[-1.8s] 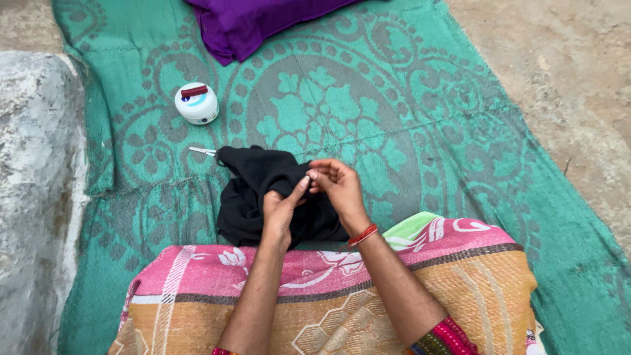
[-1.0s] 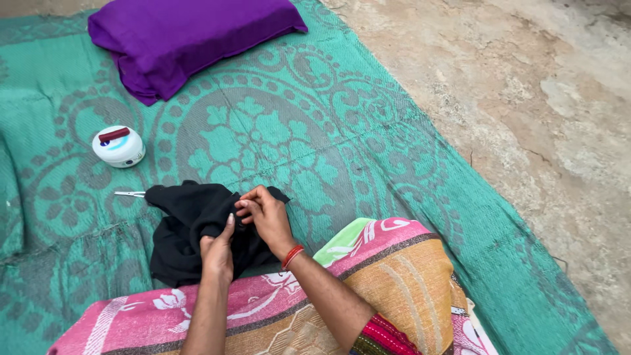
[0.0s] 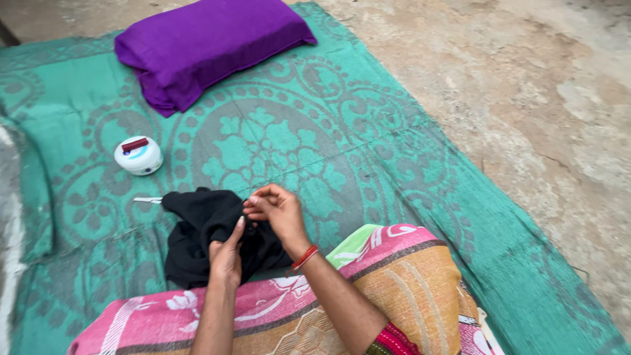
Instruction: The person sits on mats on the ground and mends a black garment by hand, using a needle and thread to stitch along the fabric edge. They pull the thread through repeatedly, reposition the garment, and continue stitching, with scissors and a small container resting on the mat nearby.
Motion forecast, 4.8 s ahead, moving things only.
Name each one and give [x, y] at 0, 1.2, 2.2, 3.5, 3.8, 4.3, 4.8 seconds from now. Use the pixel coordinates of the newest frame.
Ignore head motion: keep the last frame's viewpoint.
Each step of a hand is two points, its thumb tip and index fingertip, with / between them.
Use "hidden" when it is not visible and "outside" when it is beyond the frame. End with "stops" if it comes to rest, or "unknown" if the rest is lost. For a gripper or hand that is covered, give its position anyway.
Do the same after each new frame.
sewing needle with thread: [249, 197] [261, 181] [257, 198] [249, 241] [247, 239] [251, 266] [246, 232]
left hand: [242, 222]/[240, 214] [245, 228]/[242, 223] [248, 232]/[240, 224] [242, 226]/[237, 238] [237, 222]/[235, 231] [226, 217]/[229, 216] [229, 217]/[228, 216]
right hand: [254, 198]/[252, 196] [266, 180]/[263, 179] [256, 200]/[261, 182] [252, 241]/[258, 238] [250, 241]/[255, 237] [256, 278]/[259, 270] [251, 234]/[253, 230]

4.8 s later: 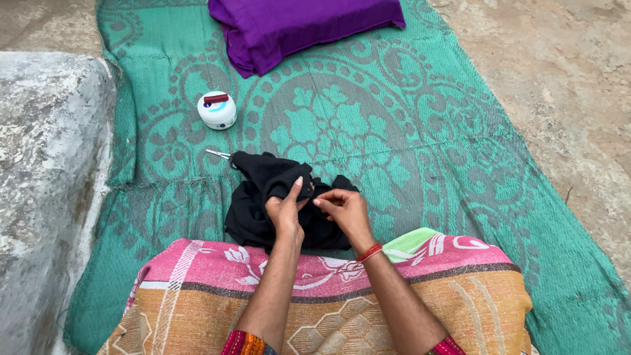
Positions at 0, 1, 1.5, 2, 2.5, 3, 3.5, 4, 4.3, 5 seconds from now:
sewing needle with thread: [313, 199] [307, 209] [305, 191] [309, 189] [320, 178] stops
left hand: [300, 181]/[299, 180] [304, 181]/[301, 180] [304, 183]/[301, 188] [306, 185]/[303, 194] [311, 194]/[308, 189] [313, 195]/[310, 190] [312, 191]/[309, 186] [314, 192]/[312, 187] stops
right hand: [317, 202]/[319, 199] [308, 212]/[310, 210] [308, 194]/[310, 188] [312, 191]/[313, 186] [321, 181]/[322, 170] [323, 179]/[321, 168] [321, 179]/[320, 171] [321, 180]/[326, 171] [323, 179]/[323, 174] [322, 183]/[337, 156]

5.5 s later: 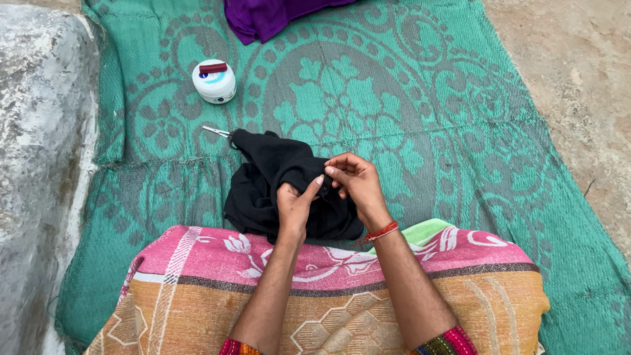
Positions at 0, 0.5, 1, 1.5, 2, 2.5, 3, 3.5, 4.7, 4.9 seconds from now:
sewing needle with thread: [326, 167] [330, 164] [342, 151] [385, 119] [351, 132] [326, 180] [324, 178] [330, 190] [317, 175] [316, 174]
left hand: [319, 179]/[316, 175] [319, 180]/[316, 174] [318, 181]/[317, 174] [316, 185]/[318, 177] [325, 197]/[323, 183] [327, 202]/[319, 182] [306, 185]/[314, 185] [320, 189]/[315, 182] [302, 171]/[302, 169] [304, 172]/[302, 169]
right hand: [327, 169]/[327, 166] [330, 166]/[331, 168] [343, 154]/[341, 151] [388, 124]/[381, 120] [358, 137]/[352, 131] [331, 180]/[334, 180] [328, 181]/[327, 175] [337, 189]/[337, 183] [317, 181]/[319, 180] [316, 181]/[317, 181]

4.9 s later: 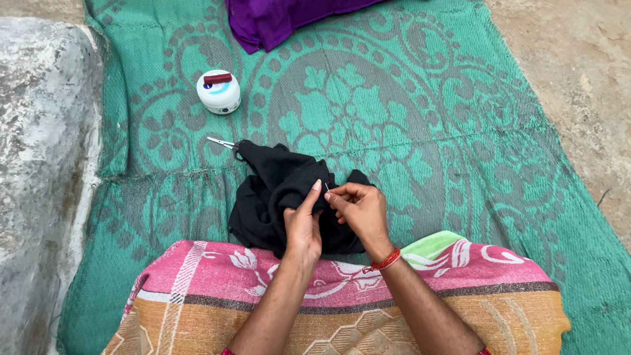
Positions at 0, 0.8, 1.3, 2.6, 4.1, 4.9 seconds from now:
left hand: [315, 185]/[313, 182] [321, 189]/[319, 187] [322, 189]/[324, 192] [323, 185]/[319, 193] [326, 189]/[326, 190] [327, 190]/[326, 191]

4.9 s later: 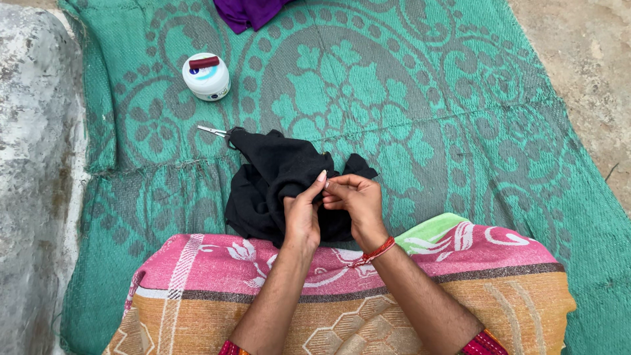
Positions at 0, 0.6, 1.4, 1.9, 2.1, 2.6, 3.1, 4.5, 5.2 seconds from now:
left hand: [322, 177]/[321, 178] [322, 178]/[321, 179] [322, 169]/[320, 174] [321, 169]/[320, 172] [322, 171]/[320, 174] [323, 171]/[323, 174] [321, 172]/[322, 171] [305, 173]/[304, 168] [314, 179]/[308, 169]
right hand: [330, 183]/[328, 182] [331, 181]/[329, 182] [327, 185]/[326, 183] [326, 185]/[326, 182] [327, 184]/[327, 183] [329, 183]/[329, 180] [332, 182]/[336, 172] [318, 185]/[321, 169] [321, 183]/[325, 171]

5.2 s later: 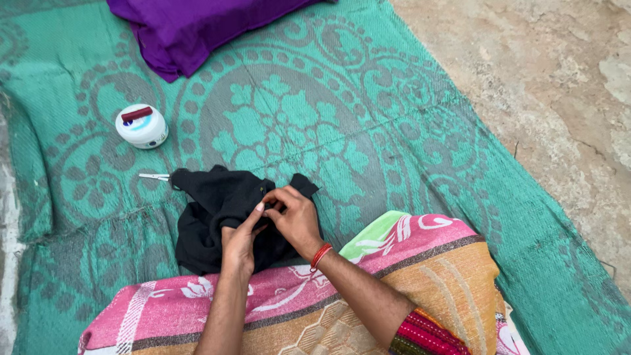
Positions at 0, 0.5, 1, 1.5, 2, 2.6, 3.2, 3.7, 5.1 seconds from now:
sewing needle with thread: [265, 207] [265, 209] [263, 209] [264, 203] [270, 196] [273, 199] [276, 186] [288, 171] [299, 156]
left hand: [260, 208]/[255, 199] [260, 212]/[252, 198] [257, 214]/[250, 200] [261, 215]/[254, 202] [267, 222]/[260, 208] [263, 219]/[255, 207] [266, 221]/[254, 207] [266, 221]/[255, 206] [266, 213]/[249, 200]
right hand: [266, 211]/[267, 199] [266, 214]/[265, 198] [264, 216]/[259, 194] [266, 205]/[264, 200] [273, 198]/[272, 196] [272, 203]/[268, 195] [280, 188]/[276, 187] [292, 173]/[287, 173] [295, 166]/[291, 165]

